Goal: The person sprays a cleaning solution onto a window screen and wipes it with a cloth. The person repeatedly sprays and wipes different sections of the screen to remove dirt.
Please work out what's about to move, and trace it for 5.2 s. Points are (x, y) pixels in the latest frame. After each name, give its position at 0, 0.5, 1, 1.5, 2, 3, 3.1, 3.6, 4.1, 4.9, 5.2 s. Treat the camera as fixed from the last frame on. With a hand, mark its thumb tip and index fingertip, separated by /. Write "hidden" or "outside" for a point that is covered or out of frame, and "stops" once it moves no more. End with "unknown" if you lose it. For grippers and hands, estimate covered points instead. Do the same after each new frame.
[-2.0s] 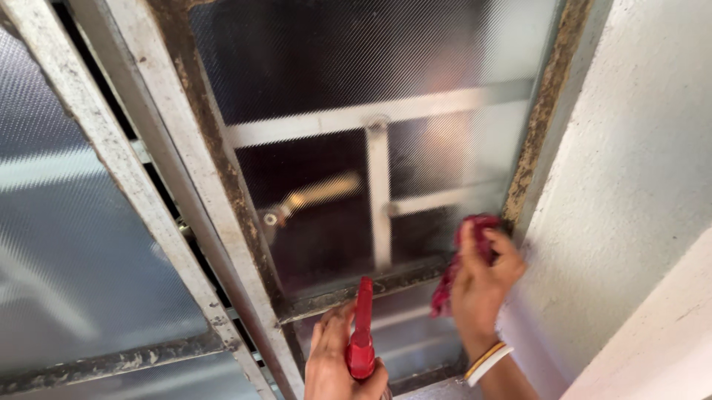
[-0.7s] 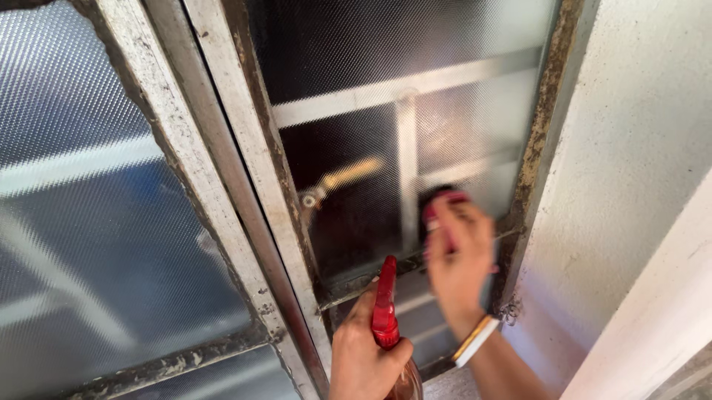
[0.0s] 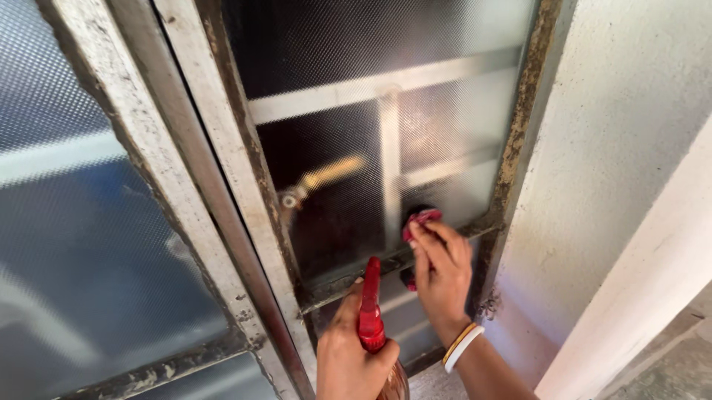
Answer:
spray bottle with red nozzle: (373, 333) (371, 334) (376, 331) (426, 295) (417, 319) (377, 331) (378, 336) (419, 314) (456, 280) (426, 349) (419, 359)
dark pink cloth: (419, 233) (426, 248) (465, 238) (452, 230) (465, 232) (455, 218) (469, 214) (470, 207) (470, 213) (463, 191) (457, 198)
left hand: (385, 337)/(366, 280) (382, 336)/(365, 281) (387, 334)/(365, 276) (435, 298)/(417, 242) (427, 326)/(399, 261) (388, 331)/(352, 265) (390, 331)/(353, 267) (427, 318)/(396, 248) (465, 287)/(432, 229) (435, 352)/(391, 277) (432, 367)/(385, 297)
right hand: (418, 244)/(416, 226) (425, 242)/(429, 226) (465, 216)/(473, 200) (442, 238)/(445, 221) (463, 216)/(471, 198) (460, 213)/(456, 192) (470, 200)/(473, 179) (478, 208)/(464, 180) (459, 226)/(455, 206) (463, 202)/(459, 179) (466, 204)/(451, 181)

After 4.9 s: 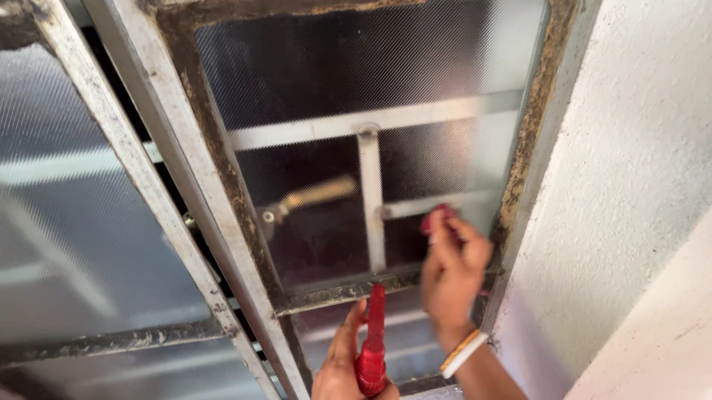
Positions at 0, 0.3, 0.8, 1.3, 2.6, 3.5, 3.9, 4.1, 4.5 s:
spray bottle with red nozzle: (370, 372) (362, 380) (320, 388) (302, 381) (269, 386) stops
dark pink cloth: (438, 226) (432, 230) (399, 241) (342, 258) (316, 253) (279, 257) (312, 214) (264, 254) (284, 207)
left hand: (379, 377)/(355, 295) (370, 392)/(349, 312) (337, 394)/(316, 298) (306, 378)/(295, 300) (276, 380)/(266, 303) (281, 380)/(276, 316) (284, 381)/(273, 317) (285, 379)/(271, 317) (287, 376)/(270, 315)
right hand: (440, 236)/(434, 213) (444, 238)/(427, 213) (407, 260)/(387, 230) (342, 272)/(330, 249) (313, 262)/(308, 245) (294, 273)/(266, 250) (317, 234)/(295, 208) (278, 264)/(247, 241) (295, 233)/(269, 207)

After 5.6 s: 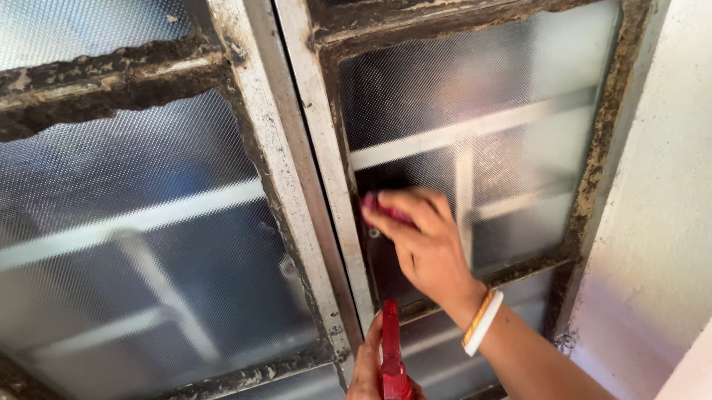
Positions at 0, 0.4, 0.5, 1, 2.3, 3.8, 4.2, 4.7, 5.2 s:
spray bottle with red nozzle: (395, 380) (398, 381) (399, 381) (396, 382) (408, 366) (393, 369) (403, 368) (406, 358) (407, 356)
dark pink cloth: (379, 208) (384, 240) (381, 227) (395, 275) (432, 275) (437, 248) (416, 236) (400, 267) (399, 274)
left hand: (391, 371)/(373, 311) (394, 377)/(376, 312) (395, 376)/(377, 312) (401, 379)/(374, 309) (418, 367)/(385, 298) (402, 375)/(375, 300) (411, 374)/(383, 301) (414, 362)/(384, 292) (415, 360)/(386, 294)
right hand: (394, 229)/(371, 214) (396, 258)/(375, 245) (394, 247)/(374, 233) (408, 290)/(392, 276) (430, 286)/(429, 274) (434, 240)/(434, 223) (414, 243)/(411, 225) (404, 282)/(399, 266) (398, 295)/(399, 283)

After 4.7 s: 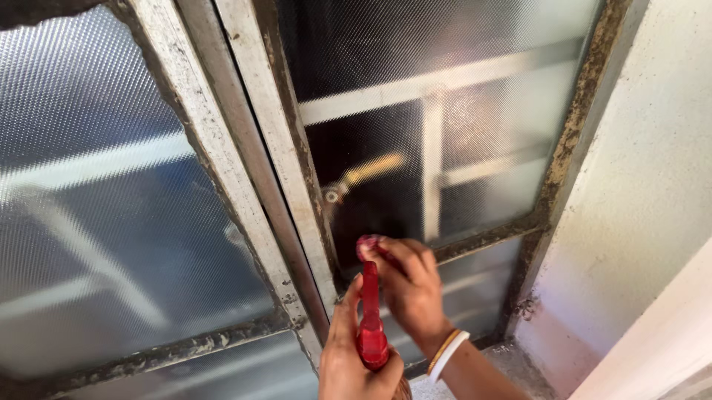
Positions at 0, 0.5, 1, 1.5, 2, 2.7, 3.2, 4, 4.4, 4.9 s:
spray bottle with red nozzle: (373, 347) (373, 346) (389, 341) (382, 347) (375, 348) (373, 346) (371, 343) (381, 343) (389, 342) (393, 344)
dark pink cloth: (370, 249) (369, 256) (431, 254) (407, 236) (400, 224) (407, 248) (437, 253) (426, 252) (461, 250) (446, 252)
left hand: (381, 351)/(352, 275) (383, 349)/(354, 278) (396, 353)/(366, 272) (394, 354)/(358, 276) (385, 357)/(352, 275) (384, 353)/(351, 272) (382, 355)/(349, 276) (389, 353)/(357, 273) (400, 351)/(366, 270) (404, 354)/(369, 273)
right hand: (375, 264)/(369, 248) (368, 278)/(369, 266) (427, 252)/(431, 240) (402, 242)/(403, 229) (398, 225)/(395, 209) (403, 250)/(403, 239) (430, 247)/(433, 234) (422, 254)/(422, 243) (453, 242)/(457, 232) (442, 247)/(442, 235)

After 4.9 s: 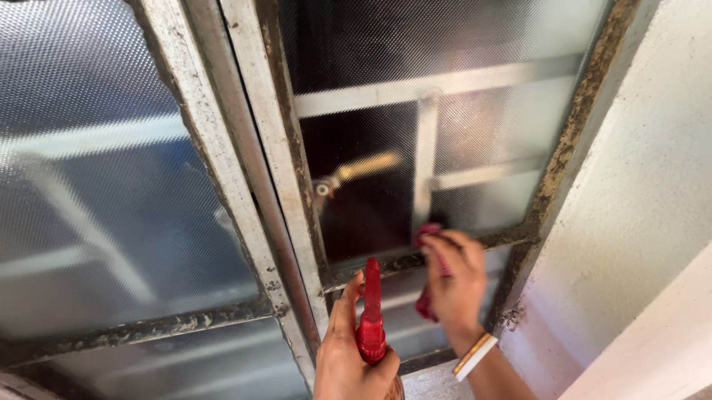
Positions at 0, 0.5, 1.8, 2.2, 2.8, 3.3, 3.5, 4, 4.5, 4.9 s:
spray bottle with red nozzle: (370, 340) (371, 344) (372, 343) (353, 353) (346, 357) (355, 360) (356, 358) (359, 353) (359, 353) (371, 353)
dark pink cloth: (431, 256) (392, 241) (380, 233) (376, 231) (392, 206) (367, 197) (433, 196) (392, 172) (399, 166) (419, 176)
left hand: (380, 351)/(353, 270) (381, 352)/(352, 271) (384, 350)/(357, 269) (364, 357)/(337, 275) (356, 360)/(331, 281) (356, 355)/(339, 285) (361, 361)/(340, 281) (365, 355)/(344, 276) (367, 355)/(348, 280) (368, 349)/(355, 279)
right hand: (427, 251)/(428, 239) (395, 245)/(393, 232) (382, 250)/(381, 234) (383, 232)/(379, 215) (404, 218)/(388, 191) (378, 214)/(363, 190) (434, 192)/(430, 163) (403, 185)/(389, 150) (410, 187)/(393, 151) (423, 197)/(414, 168)

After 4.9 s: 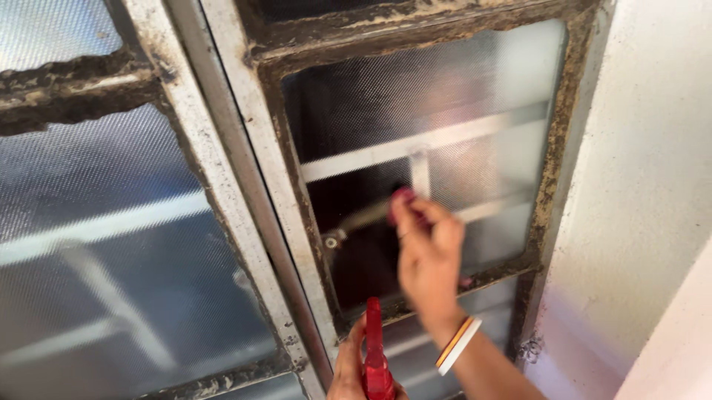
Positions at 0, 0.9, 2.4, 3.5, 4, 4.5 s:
spray bottle with red nozzle: (378, 380) (380, 376) (409, 363) (397, 378) (398, 372) (418, 363)
dark pink cloth: (404, 209) (442, 235) (411, 275) (442, 265) (430, 271) (424, 275)
left hand: (375, 377)/(357, 309) (383, 373)/(360, 309) (420, 367)/(394, 297) (402, 385)/(366, 305) (409, 383)/(369, 300) (429, 374)/(391, 294)
right hand: (410, 227)/(398, 202) (448, 242)/(439, 210) (410, 291)/(406, 274) (440, 262)/(440, 246) (436, 267)/(426, 250) (428, 283)/(425, 271)

